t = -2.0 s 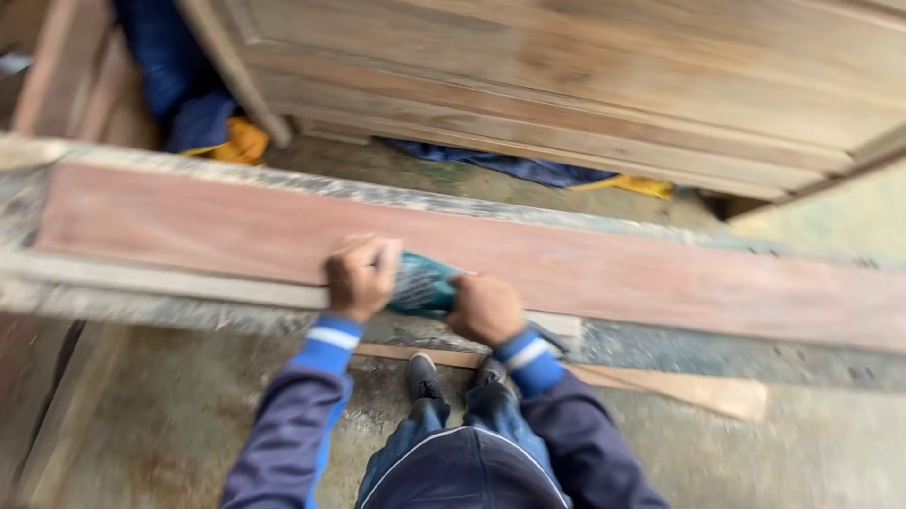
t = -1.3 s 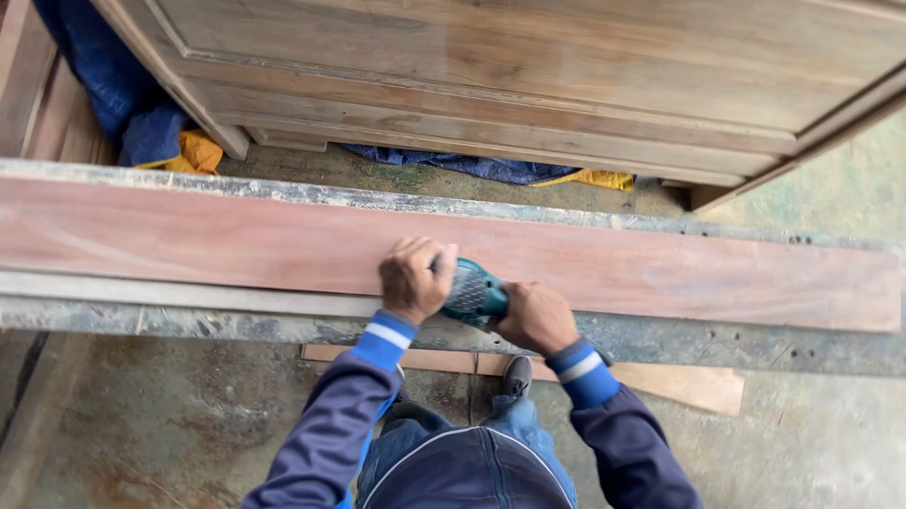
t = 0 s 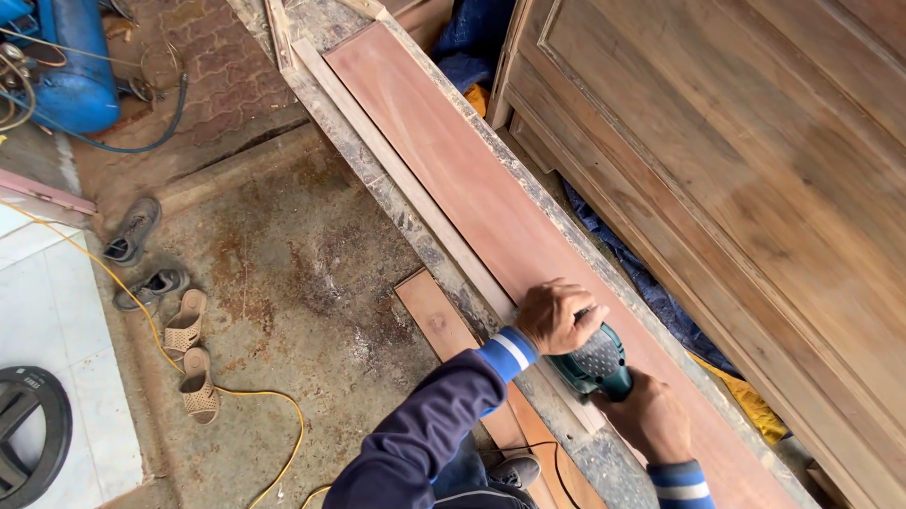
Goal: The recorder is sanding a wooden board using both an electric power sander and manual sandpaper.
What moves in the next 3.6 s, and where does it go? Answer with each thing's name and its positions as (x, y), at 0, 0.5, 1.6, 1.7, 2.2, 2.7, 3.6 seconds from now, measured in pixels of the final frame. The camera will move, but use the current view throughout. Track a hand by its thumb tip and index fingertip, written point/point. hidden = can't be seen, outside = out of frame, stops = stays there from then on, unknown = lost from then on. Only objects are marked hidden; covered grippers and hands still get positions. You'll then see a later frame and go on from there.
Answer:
teal electric power sander: (590, 359) (496, 215) (740, 479) (744, 480) (693, 389) (752, 441) outside
left hand: (606, 307)/(586, 316) (506, 152)/(489, 170) (809, 448)/(776, 440) (808, 444)/(775, 438) (724, 334)/(697, 341) (824, 406)/(775, 402) outside
right hand: (594, 396)/(612, 383) (498, 249)/(523, 239) outside outside (694, 424)/(715, 416) (747, 478)/(765, 470) outside

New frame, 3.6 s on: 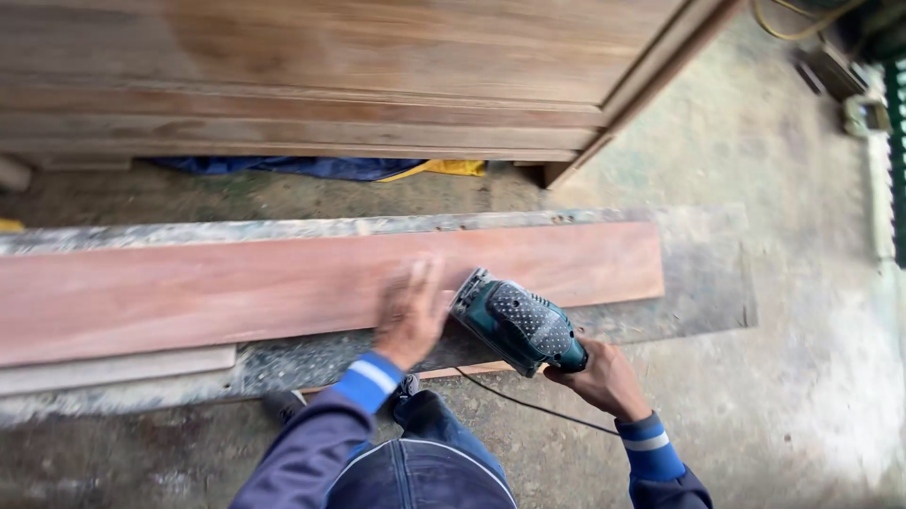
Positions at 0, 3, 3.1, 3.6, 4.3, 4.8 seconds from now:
left hand: (454, 297)/(439, 259) outside outside outside outside outside
right hand: (550, 371)/(562, 349) outside outside outside outside outside

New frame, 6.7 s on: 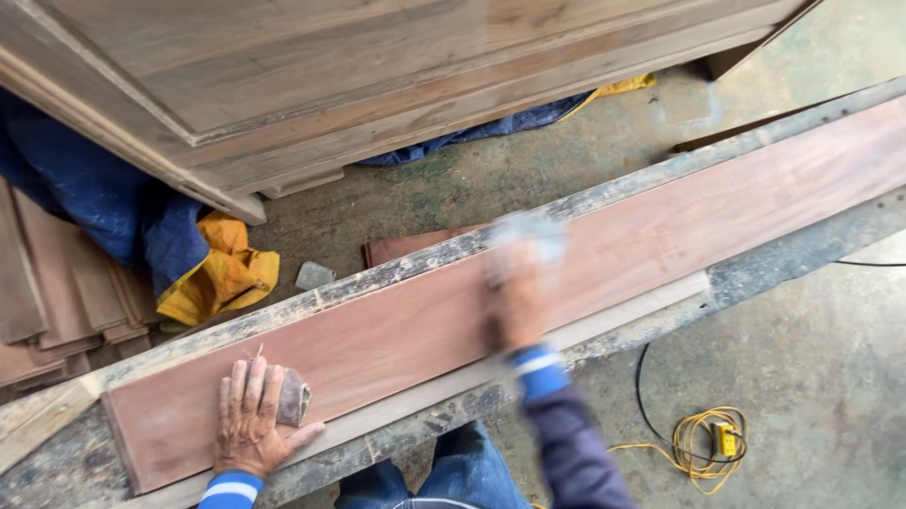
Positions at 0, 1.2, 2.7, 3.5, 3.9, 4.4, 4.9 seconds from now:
pale blue folded sandpaper: (527, 245) (499, 324) (544, 307) (612, 278) (501, 324) (460, 312) (456, 320)
right hand: (487, 297)/(487, 260) (517, 344)/(504, 309) (516, 339)/(514, 306) (566, 310)/(563, 287) (508, 350)/(487, 323) (482, 340)/(455, 310) (463, 351)/(451, 322)

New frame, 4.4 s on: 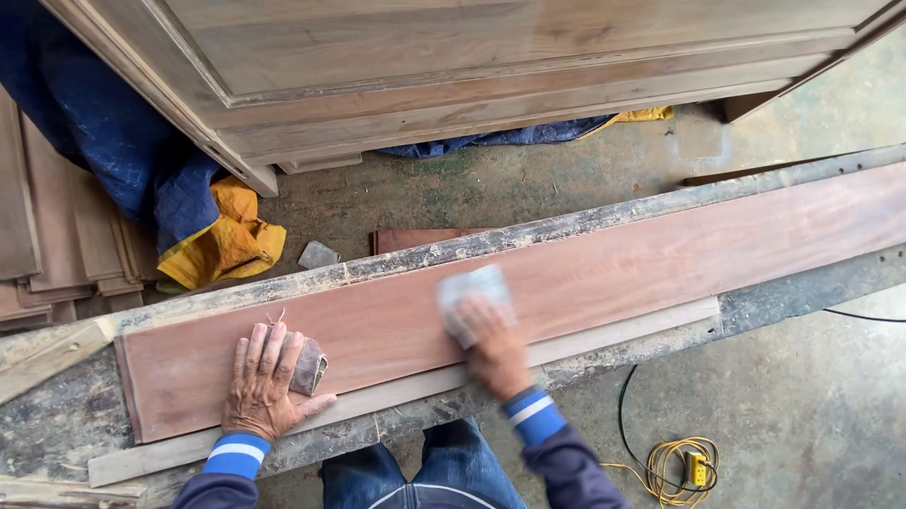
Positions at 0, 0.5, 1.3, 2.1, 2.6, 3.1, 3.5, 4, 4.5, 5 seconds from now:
pale blue folded sandpaper: (474, 301) (469, 308) (557, 264) (287, 327) (277, 327) (264, 313) (374, 281) (447, 311) (502, 301) (500, 332)
brown folded sandpaper: (304, 365) (303, 364) (287, 374) (209, 393) (207, 393) (203, 388) stops
left hand: (332, 399)/(296, 332) (330, 399)/(296, 332) (304, 413)/(284, 341) (224, 433)/(213, 359) (220, 434)/(209, 359) (219, 429)/(206, 357) stops
right hand: (490, 332)/(470, 299) (470, 340)/(464, 310) (514, 287)/(515, 255) (312, 361)/(281, 322) (297, 360)/(272, 321) (299, 347)/(255, 308) (357, 321)/(351, 283) (405, 335)/(412, 309) (457, 317)/(465, 295) (454, 351)/(460, 329)

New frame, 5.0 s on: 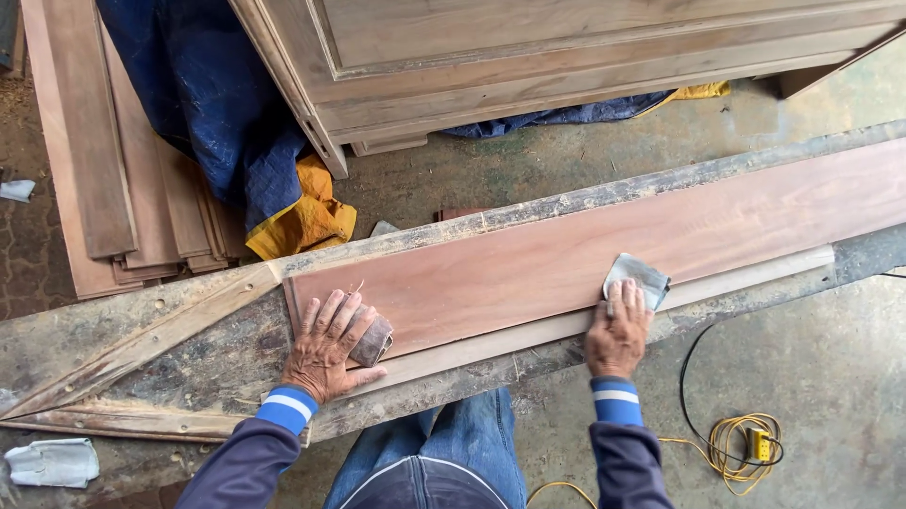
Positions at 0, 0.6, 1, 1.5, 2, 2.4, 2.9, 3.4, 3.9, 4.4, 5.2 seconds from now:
pale blue folded sandpaper: (636, 284) (626, 272) (644, 240) (646, 230) (664, 249) (835, 181) (861, 169) (817, 218) (809, 228) (810, 250) (802, 183)
brown folded sandpaper: (369, 338) (368, 335) (520, 298) (564, 282) (511, 309) (526, 309) (551, 296) (557, 292) (558, 290) (563, 292) (571, 294)
left hand: (383, 375)/(370, 309) (384, 375)/(369, 307) (533, 332)/(513, 267) (574, 314)/(563, 256) (514, 303)/(510, 275) (515, 299)/(519, 283) (562, 322)/(547, 271) (566, 324)/(556, 266) (568, 323)/(557, 264) (573, 325)/(561, 266) (581, 327)/(569, 266)
right hand: (585, 306)/(594, 284) (575, 286)/(587, 266) (621, 266)/(627, 237) (652, 266)/(653, 223) (700, 255)/(716, 229) (797, 197)/(812, 174) (819, 190)/(831, 166) (789, 235)/(801, 214) (784, 240)/(795, 220) (784, 263)/(799, 240) (760, 204)/(779, 182)

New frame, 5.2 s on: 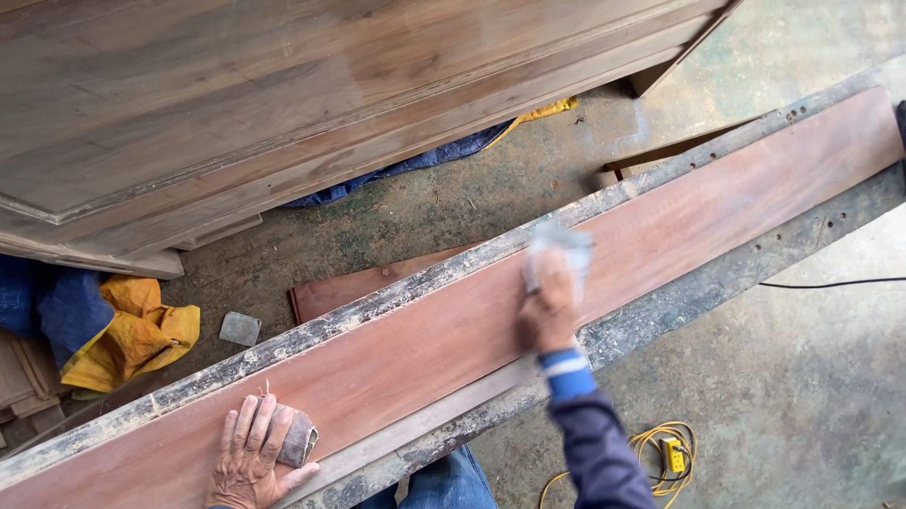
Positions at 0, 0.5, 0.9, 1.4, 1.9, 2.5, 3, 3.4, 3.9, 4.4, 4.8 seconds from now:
pale blue folded sandpaper: (559, 256) (584, 248) (507, 309) (331, 382) (206, 469) (239, 454) (270, 433) (261, 435) (257, 439) stops
brown folded sandpaper: (294, 437) (290, 434) (295, 443) (291, 445) (262, 437) (376, 387) (362, 409) (420, 377) (422, 364) (419, 379) (465, 355)
left hand: (317, 469)/(284, 408) (311, 466)/(281, 406) (318, 472)/(288, 411) (314, 476)/(280, 408) (208, 480)/(208, 448) (246, 479)/(251, 437) (282, 455)/(284, 412) (300, 448)/(277, 405) stops
right hand: (526, 281)/(534, 260) (543, 266)/(552, 249) (507, 345)/(490, 315) (341, 420)/(317, 393) (262, 481)/(268, 443) (391, 383)/(390, 354) (392, 427)/(357, 399) (444, 384)/(420, 359) (451, 363)/(429, 337) (440, 380)/(424, 352) (480, 352)/(477, 326)

